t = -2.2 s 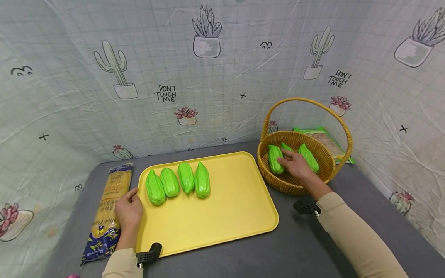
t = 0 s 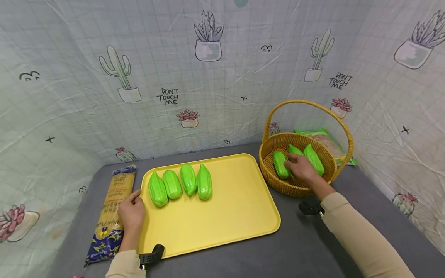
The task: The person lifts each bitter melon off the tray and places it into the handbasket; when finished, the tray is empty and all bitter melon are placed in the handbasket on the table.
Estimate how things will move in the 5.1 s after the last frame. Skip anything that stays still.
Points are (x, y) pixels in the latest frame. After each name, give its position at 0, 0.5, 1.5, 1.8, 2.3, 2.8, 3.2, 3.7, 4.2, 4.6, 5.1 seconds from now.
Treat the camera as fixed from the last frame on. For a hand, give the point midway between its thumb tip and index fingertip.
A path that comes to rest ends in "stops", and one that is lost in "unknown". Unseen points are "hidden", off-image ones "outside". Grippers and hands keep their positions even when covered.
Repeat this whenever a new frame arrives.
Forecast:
right hand: (286, 158) (286, 157) (281, 150) (272, 150) (254, 152) (235, 157) (224, 163) (213, 171) (204, 174) (202, 175) (200, 176)

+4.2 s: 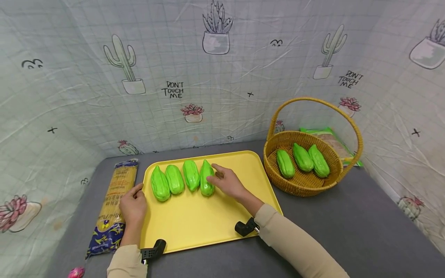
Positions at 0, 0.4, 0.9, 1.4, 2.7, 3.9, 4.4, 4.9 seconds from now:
green bitter melon: (207, 178) (206, 178) (206, 178) (207, 179) (209, 177) (231, 155) (256, 146) (267, 148)
right hand: (208, 171) (205, 172) (203, 172) (204, 173) (207, 170) (232, 149) (258, 141) (269, 142)

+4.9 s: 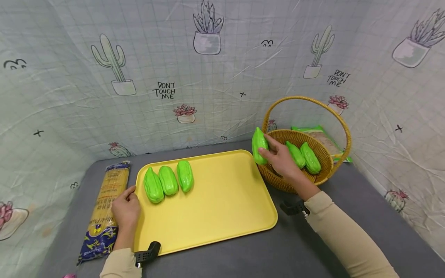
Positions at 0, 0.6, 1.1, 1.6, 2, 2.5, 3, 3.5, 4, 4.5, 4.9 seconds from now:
green bitter melon: (259, 147) (268, 150) (268, 154) (268, 155) (268, 156) (268, 158) stops
right hand: (261, 141) (269, 144) (268, 149) (267, 150) (266, 151) (265, 153) (263, 153) (266, 150) (269, 142) (255, 140) (227, 151)

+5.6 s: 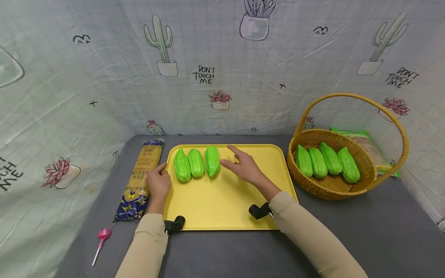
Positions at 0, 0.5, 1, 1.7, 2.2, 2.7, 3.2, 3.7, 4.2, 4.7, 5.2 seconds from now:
green bitter melon: (212, 161) (212, 161) (212, 160) (211, 161) (212, 160) (213, 158) (216, 158) (234, 155) (242, 153) (254, 151) (267, 149)
right hand: (223, 153) (211, 154) (204, 159) (204, 163) (205, 163) (207, 161) (212, 159) (231, 158) (240, 157) (253, 153) (268, 152)

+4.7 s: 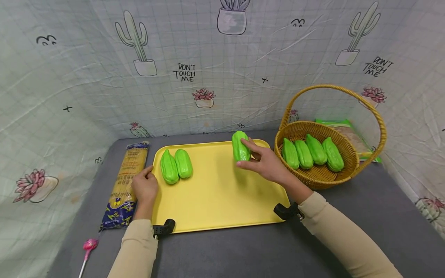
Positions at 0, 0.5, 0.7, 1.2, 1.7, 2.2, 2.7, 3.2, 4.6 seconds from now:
green bitter melon: (241, 148) (254, 144) (260, 144) (275, 143) (292, 145) (306, 145) (313, 144) (319, 144) (316, 147)
right hand: (239, 150) (254, 147) (260, 147) (276, 145) (293, 145) (308, 144) (314, 143) (318, 142) (324, 144)

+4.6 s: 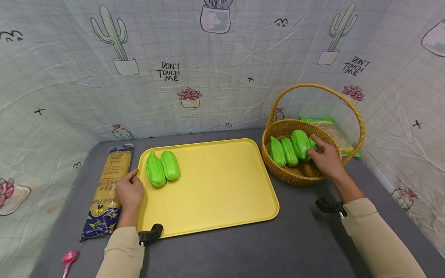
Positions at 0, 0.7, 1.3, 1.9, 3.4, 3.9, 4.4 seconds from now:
right hand: (309, 141) (309, 141) (297, 136) (258, 139) (182, 156) (172, 158) (170, 161)

